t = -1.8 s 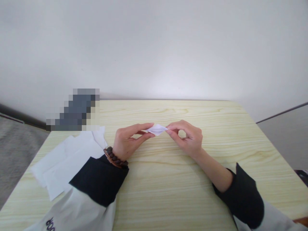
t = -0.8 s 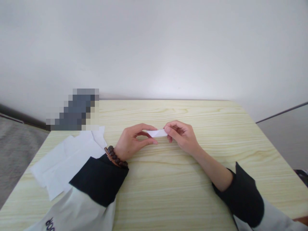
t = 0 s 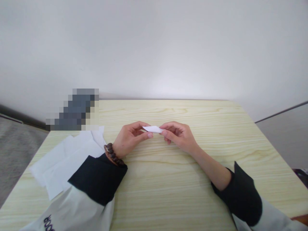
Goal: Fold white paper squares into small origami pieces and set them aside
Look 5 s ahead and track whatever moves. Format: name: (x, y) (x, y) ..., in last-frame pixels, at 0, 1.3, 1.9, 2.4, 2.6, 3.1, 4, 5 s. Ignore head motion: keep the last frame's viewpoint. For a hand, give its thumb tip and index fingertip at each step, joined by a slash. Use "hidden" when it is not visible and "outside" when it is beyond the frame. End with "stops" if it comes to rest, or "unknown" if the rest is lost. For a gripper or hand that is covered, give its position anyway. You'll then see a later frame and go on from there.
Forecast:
small white origami boat: (153, 129) (156, 130) (156, 126) (155, 124) (155, 124) (153, 132) (155, 128) (210, 110)
left hand: (155, 135)/(153, 130) (153, 133)/(151, 133) (150, 128)/(148, 126) (148, 126)/(146, 124) (147, 125)/(148, 122) (151, 132)/(153, 132) (149, 129)/(150, 128) (152, 130)/(155, 129)
right hand: (162, 134)/(160, 130) (163, 132)/(161, 132) (164, 128)/(162, 123) (166, 125)/(163, 125) (165, 125)/(164, 125) (160, 133)/(158, 134) (164, 127)/(162, 127) (218, 110)/(216, 109)

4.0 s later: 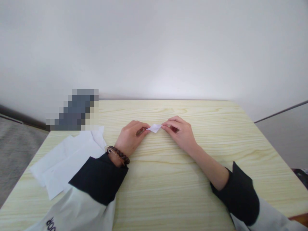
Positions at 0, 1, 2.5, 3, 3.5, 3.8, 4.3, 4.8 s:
small white origami boat: (154, 128) (209, 110) (212, 107) (217, 107) stops
left hand: (149, 130)/(150, 129) (152, 130)/(155, 129) (153, 130)/(155, 126) (153, 130)/(155, 126) (153, 130)/(155, 126) (153, 130)/(155, 125) (135, 136)/(140, 126) (101, 150)/(100, 134)
right hand: (163, 127)/(162, 127) (218, 110)/(215, 109) (216, 108)/(213, 105) (224, 108)/(219, 104) (214, 109)/(211, 105) (179, 118)/(175, 115) (156, 127)/(152, 123) (156, 127)/(152, 124)

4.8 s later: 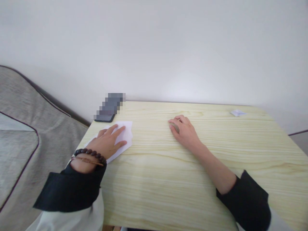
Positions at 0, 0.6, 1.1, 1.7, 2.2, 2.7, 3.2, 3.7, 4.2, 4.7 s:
white paper square: hidden hidden (120, 139) (117, 141) (122, 136) (137, 127) (174, 124) (173, 123) (174, 125) (175, 130)
pile of white paper sheets: (116, 138) (118, 139) (121, 136) (122, 136) (114, 137) stops
left hand: (125, 140)/(125, 128) (125, 139)/(124, 126) (126, 143)/(124, 129) (123, 137)/(118, 128) (121, 127)/(120, 128) (136, 113)/(135, 114) (168, 117)/(163, 115) (172, 124)/(170, 123) (171, 122)/(170, 123) (168, 118)/(170, 122)
right hand: (171, 126)/(168, 123) (171, 126)/(168, 123) (172, 126)/(168, 123) (172, 127)/(168, 123) (172, 127)/(168, 123) (172, 127)/(169, 124) (186, 116)/(181, 113) (180, 124)/(181, 125) (180, 123)/(177, 122) (183, 126)/(175, 123)

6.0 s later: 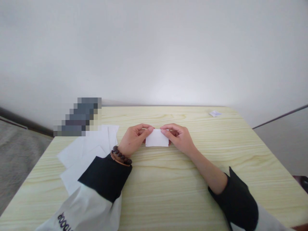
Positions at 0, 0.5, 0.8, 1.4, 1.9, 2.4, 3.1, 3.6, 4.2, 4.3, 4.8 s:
left hand: (155, 129)/(155, 131) (155, 130)/(155, 130) (154, 130)/(155, 129) (155, 131)/(155, 130) (155, 131)/(155, 133) (159, 134)/(158, 136) (158, 134)/(158, 137) (151, 129)/(150, 131) (157, 135)/(157, 136) (157, 136)/(158, 137) (154, 133)/(154, 134)
right hand: (162, 132)/(161, 131) (162, 133)/(160, 131) (162, 133)/(161, 131) (162, 133)/(162, 130) (162, 134)/(161, 131) (161, 135)/(160, 137) (161, 136)/(162, 137) (165, 131)/(168, 133) (160, 136)/(159, 138) (160, 136)/(159, 139) (163, 133)/(162, 137)

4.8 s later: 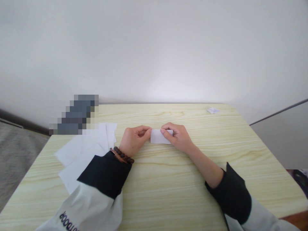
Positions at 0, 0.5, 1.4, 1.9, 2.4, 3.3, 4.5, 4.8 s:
white paper square: (160, 136) (159, 143) (158, 138) (157, 138) stops
left hand: (152, 130)/(153, 132) (156, 134)/(155, 135) (154, 141)/(156, 134) (154, 141)/(156, 134) (153, 140)/(157, 134) (153, 140)/(156, 134) (155, 138)/(155, 131) (153, 136)/(155, 132)
right hand: (162, 131)/(161, 134) (158, 135)/(159, 137) (164, 136)/(157, 135) (163, 139)/(155, 138) (163, 139)/(155, 137) (163, 139)/(156, 136) (160, 135)/(158, 134) (159, 134)/(159, 133)

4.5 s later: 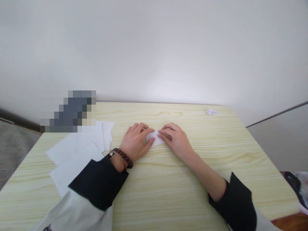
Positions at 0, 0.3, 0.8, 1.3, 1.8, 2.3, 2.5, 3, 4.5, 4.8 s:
white paper square: (155, 139) (155, 139) (152, 142) (153, 143) (159, 142) (156, 130) stops
left hand: (154, 138)/(154, 131) (152, 135)/(154, 132) (153, 136)/(153, 134) (154, 133)/(154, 137) (155, 136)/(155, 133) (153, 131)/(149, 122) (154, 134)/(151, 124) (156, 138)/(156, 132) (158, 139)/(154, 135) (158, 139)/(155, 136)
right hand: (159, 135)/(157, 134) (158, 134)/(158, 133) (158, 136)/(158, 138) (160, 134)/(159, 138) (164, 131)/(165, 128) (160, 139)/(156, 139) (161, 139)/(156, 140) (162, 137)/(157, 138) (160, 136)/(160, 138) (160, 135)/(161, 137)

